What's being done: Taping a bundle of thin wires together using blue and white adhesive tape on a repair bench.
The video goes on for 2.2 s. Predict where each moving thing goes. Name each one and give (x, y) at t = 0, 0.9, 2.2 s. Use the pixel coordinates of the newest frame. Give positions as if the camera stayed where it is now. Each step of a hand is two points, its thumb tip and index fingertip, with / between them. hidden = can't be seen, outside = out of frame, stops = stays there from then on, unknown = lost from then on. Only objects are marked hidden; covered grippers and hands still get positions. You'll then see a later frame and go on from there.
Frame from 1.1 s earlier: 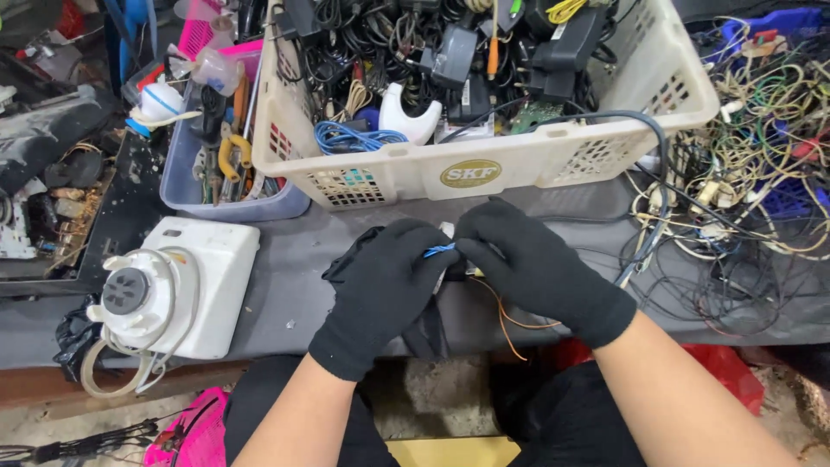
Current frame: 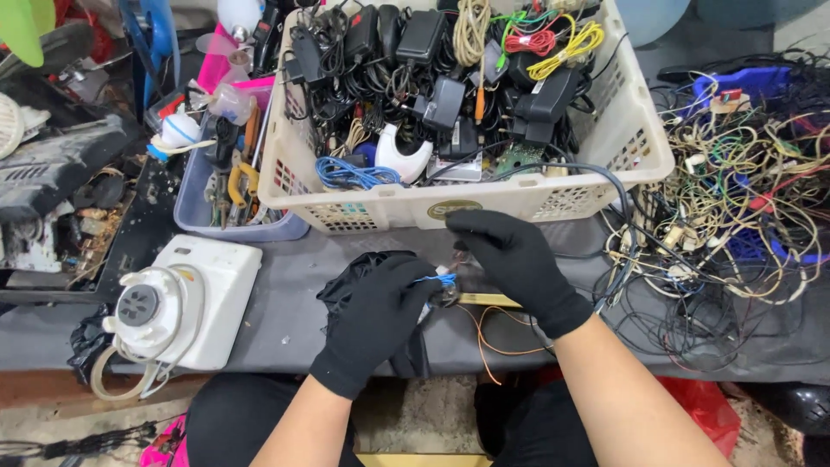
bundle of thin wires with blue wrap: (445, 278) (489, 172) (440, 156)
roll of white adhesive tape: hidden (480, 216) (446, 200)
left hand: (437, 281)/(438, 273) (464, 157)/(456, 166) (421, 148)/(417, 154)
right hand: (464, 232)/(453, 215) (442, 263)/(469, 219) (426, 232)/(435, 214)

